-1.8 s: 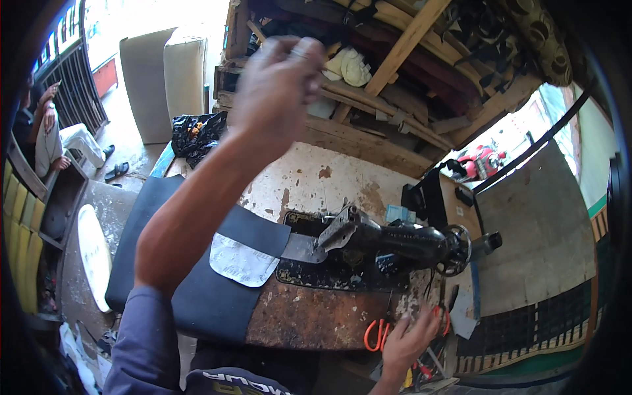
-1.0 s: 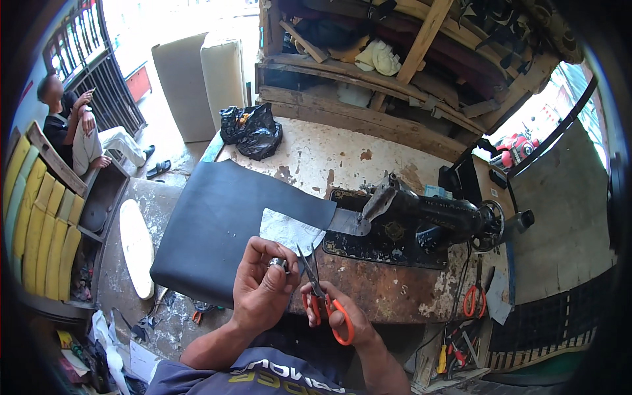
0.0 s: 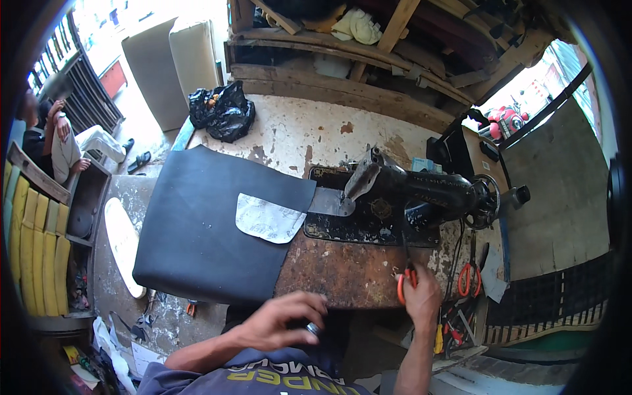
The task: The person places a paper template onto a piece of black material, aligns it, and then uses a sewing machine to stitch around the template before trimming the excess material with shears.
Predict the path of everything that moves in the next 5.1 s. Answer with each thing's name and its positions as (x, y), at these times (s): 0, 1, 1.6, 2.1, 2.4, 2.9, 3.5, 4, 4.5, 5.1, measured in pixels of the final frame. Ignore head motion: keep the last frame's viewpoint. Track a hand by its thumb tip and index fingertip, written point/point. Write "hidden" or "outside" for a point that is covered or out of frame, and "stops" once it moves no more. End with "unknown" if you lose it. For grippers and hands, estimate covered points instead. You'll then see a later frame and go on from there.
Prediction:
orange-handled shears: (407, 272) (421, 267) stops
left hand: (315, 339)/(318, 324) (270, 278)/(268, 271) (273, 277)/(272, 270) (295, 271)/(294, 265) (295, 268)/(295, 262) (300, 275)/(302, 269) (335, 324)/(345, 306) (321, 222)/(325, 215) (338, 143)/(341, 139) (343, 149)/(348, 148)
right hand: (405, 280)/(414, 263) (438, 284)/(453, 270) (315, 247)/(322, 229) (318, 239)/(324, 225) (330, 232)/(342, 217) (356, 223)/(359, 217) (351, 286)/(351, 277) (430, 227)/(431, 221) (500, 202)/(497, 201) (360, 256)/(371, 246)

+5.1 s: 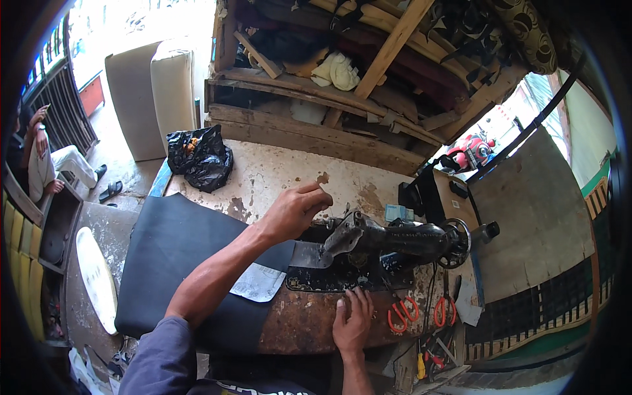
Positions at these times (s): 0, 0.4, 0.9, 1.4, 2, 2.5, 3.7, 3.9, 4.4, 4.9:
left hand: (323, 206)/(328, 204) (324, 210)/(329, 208) (320, 208)/(327, 205) (323, 219)/(331, 215) (245, 233)/(249, 247) (298, 373)/(297, 373) (321, 258)/(320, 255) (322, 257)/(321, 255) (322, 256)/(322, 252) (310, 282)/(325, 270)
right hand: (340, 302)/(350, 292) (338, 303)/(346, 293) (338, 304)/(345, 294) (337, 303)/(345, 293) (336, 302)/(344, 291) (338, 304)/(345, 292) (350, 294)/(355, 291) (350, 291)/(355, 287) (342, 261)/(346, 252) (327, 311)/(323, 313)

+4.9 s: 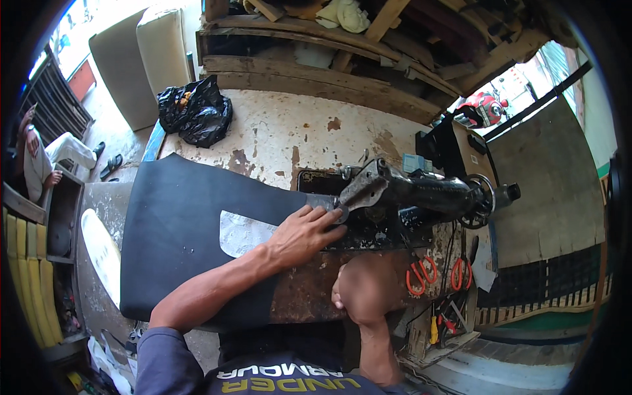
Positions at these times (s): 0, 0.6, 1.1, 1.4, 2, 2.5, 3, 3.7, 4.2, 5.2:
black leather-like sheet: (200, 239) (200, 239) (200, 239) (200, 239) (200, 239) (200, 239) (200, 239) (200, 239) (206, 246) (239, 251)
white paper template: (247, 235) (247, 235) (247, 235) (247, 235) (247, 235) (247, 235) (247, 235) (247, 235) (264, 232) (291, 230)
left hand: (323, 239)/(340, 226) (278, 237)/(287, 218) (332, 237)/(329, 231) (351, 257)/(349, 228) (346, 265)/(348, 233) (352, 297)/(366, 273) (360, 309)/(372, 295) (308, 235)/(320, 213) (282, 247)/(297, 225) (320, 242)/(330, 217)
right hand: (344, 273)/(339, 275) (391, 269)/(394, 265) (414, 252)/(414, 243) (502, 183)/(506, 178) (493, 177)/(489, 183) (444, 226)/(446, 215) (335, 218)/(339, 217) (396, 212)/(397, 203) (248, 338)/(249, 326) (344, 170)/(336, 156)

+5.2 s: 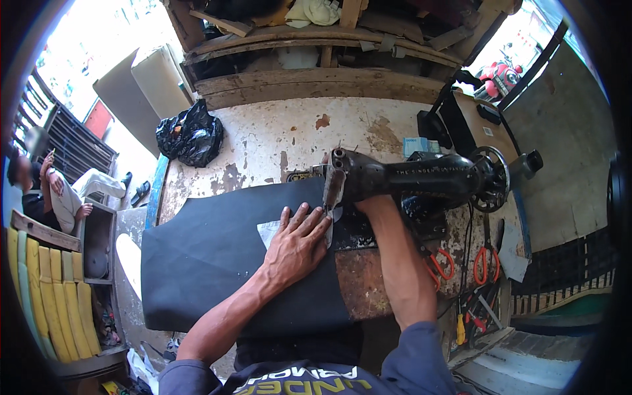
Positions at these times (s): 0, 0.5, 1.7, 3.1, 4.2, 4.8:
orange-handled shears: (434, 257) (434, 257) (434, 257) (434, 257) (434, 257) (380, 256)
white paper template: (289, 234) (291, 229) (304, 210) stops
left hand: (320, 244)/(328, 217) (322, 242)/(331, 216) (317, 235)/(314, 228) (313, 236)/(320, 228) (323, 230)/(328, 219) (324, 220)/(323, 217)
right hand: (337, 167)/(327, 153) (338, 187)/(333, 170) (319, 270)/(319, 254) (389, 208)/(390, 210) (406, 253)/(409, 235) (386, 269)/(388, 251)

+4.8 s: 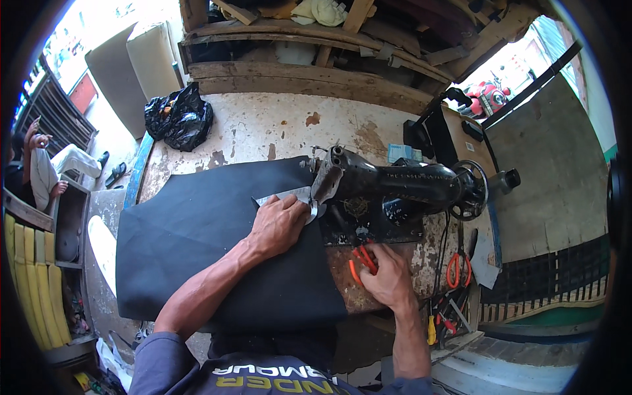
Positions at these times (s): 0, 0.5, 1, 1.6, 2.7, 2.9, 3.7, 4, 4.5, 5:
orange-handled shears: (361, 254) (337, 242) (394, 236) stops
left hand: (306, 215)/(305, 212) (307, 218)/(305, 215) (289, 230)/(295, 219) (295, 234)/(307, 221) (271, 228)/(296, 209) (277, 223)/(299, 207) (296, 234)/(304, 219) (302, 234)/(307, 218) (296, 236)/(306, 216) (304, 232)/(309, 217)
right hand: (364, 267)/(367, 250) (334, 250)/(350, 233) (356, 252)/(367, 237) (301, 273)/(307, 255) (297, 271)/(303, 248) (297, 271)/(303, 248) (291, 268)/(300, 243) (289, 264)/(298, 240) (278, 278)/(288, 251) (275, 272)/(287, 242)

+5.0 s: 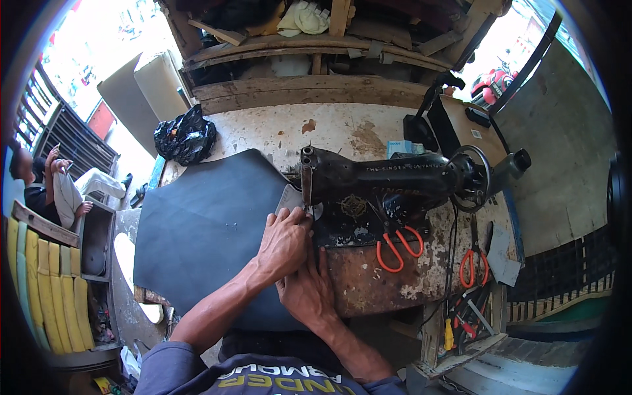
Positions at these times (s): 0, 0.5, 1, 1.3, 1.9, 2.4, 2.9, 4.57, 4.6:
black leather-like sheet: (225, 239) (225, 238) (224, 237) (223, 236) (224, 233) (223, 233) (221, 230) (223, 223) (223, 222)
left hand: (305, 236)/(310, 221) (301, 237)/(307, 223) (301, 247)/(310, 233) (303, 245)/(310, 228) (304, 236)/(310, 221) (305, 237)/(312, 220) (307, 236)/(310, 222) (281, 232)/(302, 220) (281, 231)/(302, 220)
right hand: (278, 276)/(289, 246) (270, 286)/(280, 262) (270, 290)/(279, 266) (274, 289)/(276, 261) (272, 274)/(273, 249) (268, 274)/(270, 244) (265, 268)/(271, 237) (263, 278)/(263, 250) (262, 278)/(264, 250)

